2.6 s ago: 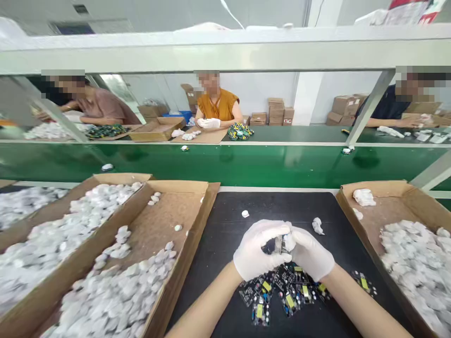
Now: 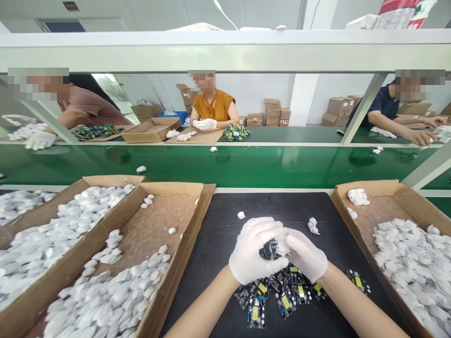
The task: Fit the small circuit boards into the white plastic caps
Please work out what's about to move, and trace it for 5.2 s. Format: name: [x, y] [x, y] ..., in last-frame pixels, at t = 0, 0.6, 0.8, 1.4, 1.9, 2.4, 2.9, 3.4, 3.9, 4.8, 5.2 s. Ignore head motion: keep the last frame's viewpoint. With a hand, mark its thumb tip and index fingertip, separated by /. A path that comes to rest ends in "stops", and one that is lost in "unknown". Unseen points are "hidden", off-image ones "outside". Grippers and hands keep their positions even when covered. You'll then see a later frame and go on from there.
small black circuit board: [271, 249] [269, 246] [270, 243] [278, 224] [291, 205] [305, 187] [305, 187] [305, 187] [305, 187] hidden hidden
white plastic cap: [282, 246] [280, 244] [279, 242] [283, 225] [294, 204] [305, 184] [305, 184] [305, 184] [305, 184] hidden hidden
white plastic cap: [241, 215] [241, 215] [241, 215] hidden hidden [244, 216] [253, 222] [265, 231] hidden hidden hidden
small white plastic cap: hidden hidden hidden [284, 239] [284, 239] [284, 239] [284, 239] [277, 236] [279, 233] [285, 229] [284, 230]
left hand: [289, 258]/[287, 231] [288, 261]/[286, 231] [284, 247]/[285, 233] [254, 214]/[257, 203] [242, 215]/[244, 215] [249, 213]/[251, 209] [264, 225]/[263, 220] [275, 235]/[272, 233] [270, 267]/[265, 248] [275, 234]/[271, 214] [277, 238]/[273, 221]
right hand: [283, 237]/[279, 246] [272, 243]/[271, 244] [277, 235]/[272, 240] [278, 217]/[277, 216] [295, 180]/[300, 182] [302, 215]/[311, 220] [285, 240]/[281, 233] [279, 226]/[275, 226] [292, 215]/[286, 219] [287, 226]/[279, 217] [280, 234]/[282, 226]

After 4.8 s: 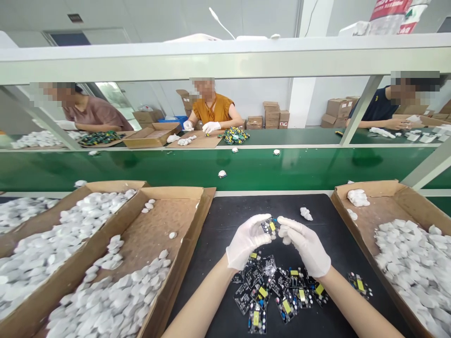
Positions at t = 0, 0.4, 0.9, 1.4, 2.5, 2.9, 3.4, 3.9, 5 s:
small black circuit board with yellow part: [270, 227] [272, 231] [273, 233] [279, 226] [275, 232] [275, 241] [275, 242] [273, 247] [273, 245]
left hand: [274, 237]/[270, 217] [276, 241]/[272, 224] [265, 220]/[271, 238] [269, 228]/[266, 227] [276, 241]/[273, 220] [282, 251]/[281, 232] [281, 248]/[279, 232] [282, 248]/[284, 234] [281, 247]/[278, 231]
right hand: [286, 229]/[278, 220] [279, 237]/[281, 229] [279, 240]/[280, 234] [288, 227]/[287, 223] [284, 232]/[283, 225] [278, 241]/[275, 227] [283, 241]/[273, 235] [275, 242]/[265, 234] [277, 241]/[269, 235]

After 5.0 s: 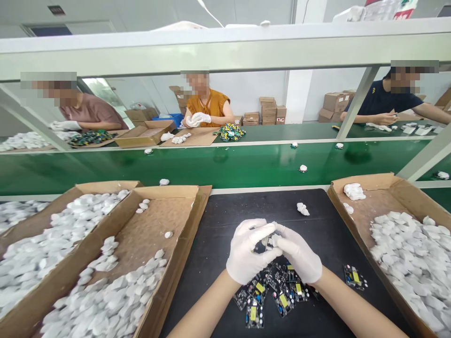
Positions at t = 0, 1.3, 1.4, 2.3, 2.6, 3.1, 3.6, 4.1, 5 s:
white plastic cap: hidden hidden hidden [272, 244] [276, 242] [268, 235] [272, 237] [273, 235] [275, 240]
left hand: [277, 243]/[274, 228] [285, 258]/[282, 222] [282, 252]/[280, 220] [280, 258]/[279, 228] [289, 265]/[282, 224] [273, 248]/[271, 222] [277, 243]/[273, 224] [280, 252]/[268, 216] [273, 241]/[277, 230]
right hand: [273, 237]/[264, 232] [270, 243]/[273, 248] [271, 241]/[273, 245] [275, 243]/[271, 257] [272, 246]/[274, 253] [275, 239]/[264, 244] [276, 238]/[272, 247] [280, 233]/[271, 244] [268, 244]/[268, 240]

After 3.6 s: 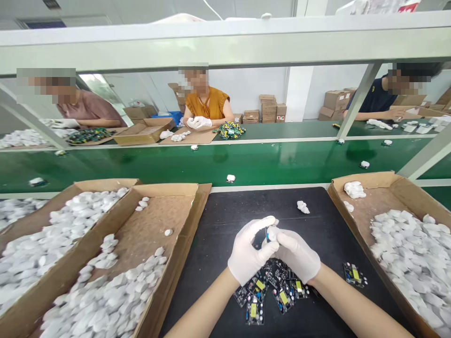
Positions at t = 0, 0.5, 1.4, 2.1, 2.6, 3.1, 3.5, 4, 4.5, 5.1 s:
small black circuit board with yellow part: [268, 236] [269, 234] [270, 240] [270, 248] [269, 258] [278, 237] [279, 241] [270, 246] [270, 244] [265, 242]
white plastic cap: [273, 235] [274, 232] [275, 237] [276, 246] [277, 257] [273, 236] [275, 239] [278, 243] [278, 240] [272, 238]
left hand: [277, 241]/[274, 221] [280, 250]/[269, 214] [274, 238]/[278, 228] [290, 257]/[285, 235] [288, 282]/[292, 235] [270, 236]/[278, 224] [273, 240]/[282, 226] [288, 255]/[284, 230] [279, 246]/[284, 222] [279, 242]/[278, 221]
right hand: [277, 235]/[273, 244] [280, 231]/[271, 242] [269, 242]/[268, 238] [273, 244]/[271, 253] [282, 244]/[279, 259] [280, 228]/[274, 232] [282, 234]/[282, 246] [281, 231]/[281, 244] [280, 230]/[284, 242] [282, 226]/[268, 227]

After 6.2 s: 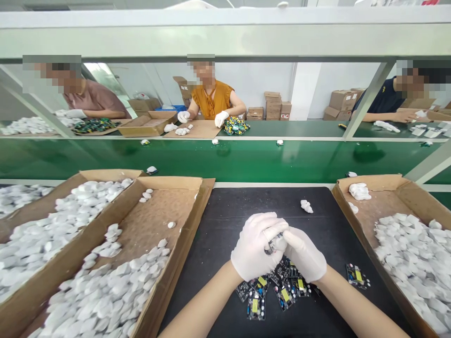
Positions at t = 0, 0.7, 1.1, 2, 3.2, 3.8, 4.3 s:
small black circuit board with yellow part: [273, 245] [276, 241] [276, 245] [276, 242] [280, 213] [289, 178] [322, 185]
white plastic cap: [279, 243] [282, 242] [283, 244] [281, 243] [284, 216] [290, 176] [322, 183]
left hand: [279, 241]/[290, 226] [288, 244]/[287, 229] [288, 244]/[290, 231] [292, 259]/[286, 229] [266, 217]/[256, 192] [250, 218]/[256, 211] [258, 210]/[261, 200]
right hand: [279, 232]/[275, 244] [276, 240]/[275, 246] [279, 234]/[277, 245] [277, 243]/[279, 250] [280, 211]/[280, 214] [290, 174]/[295, 172] [278, 206]/[275, 201]

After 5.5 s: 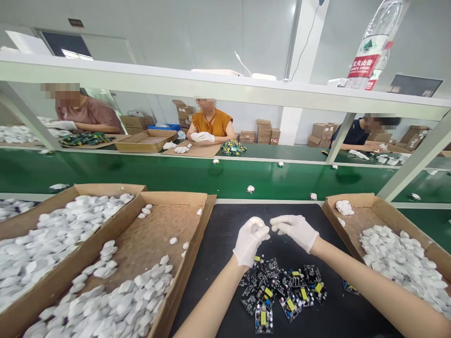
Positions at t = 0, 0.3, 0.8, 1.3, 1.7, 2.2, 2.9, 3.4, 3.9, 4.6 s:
left hand: [270, 227]/[262, 228] [274, 231]/[268, 226] [277, 235]/[270, 225] [281, 250]/[279, 238] [273, 232]/[266, 227] [273, 234]/[265, 230] [280, 243]/[268, 236] [273, 231]/[266, 230] [275, 235]/[276, 216] [270, 230]/[266, 216]
right hand: [276, 226]/[270, 224] [274, 230]/[265, 226] [282, 231]/[279, 236] [285, 221]/[282, 223] [277, 230]/[272, 232] [276, 228]/[270, 229] [279, 230]/[276, 235] [278, 227]/[270, 229] [284, 216]/[282, 220] [280, 218]/[277, 219]

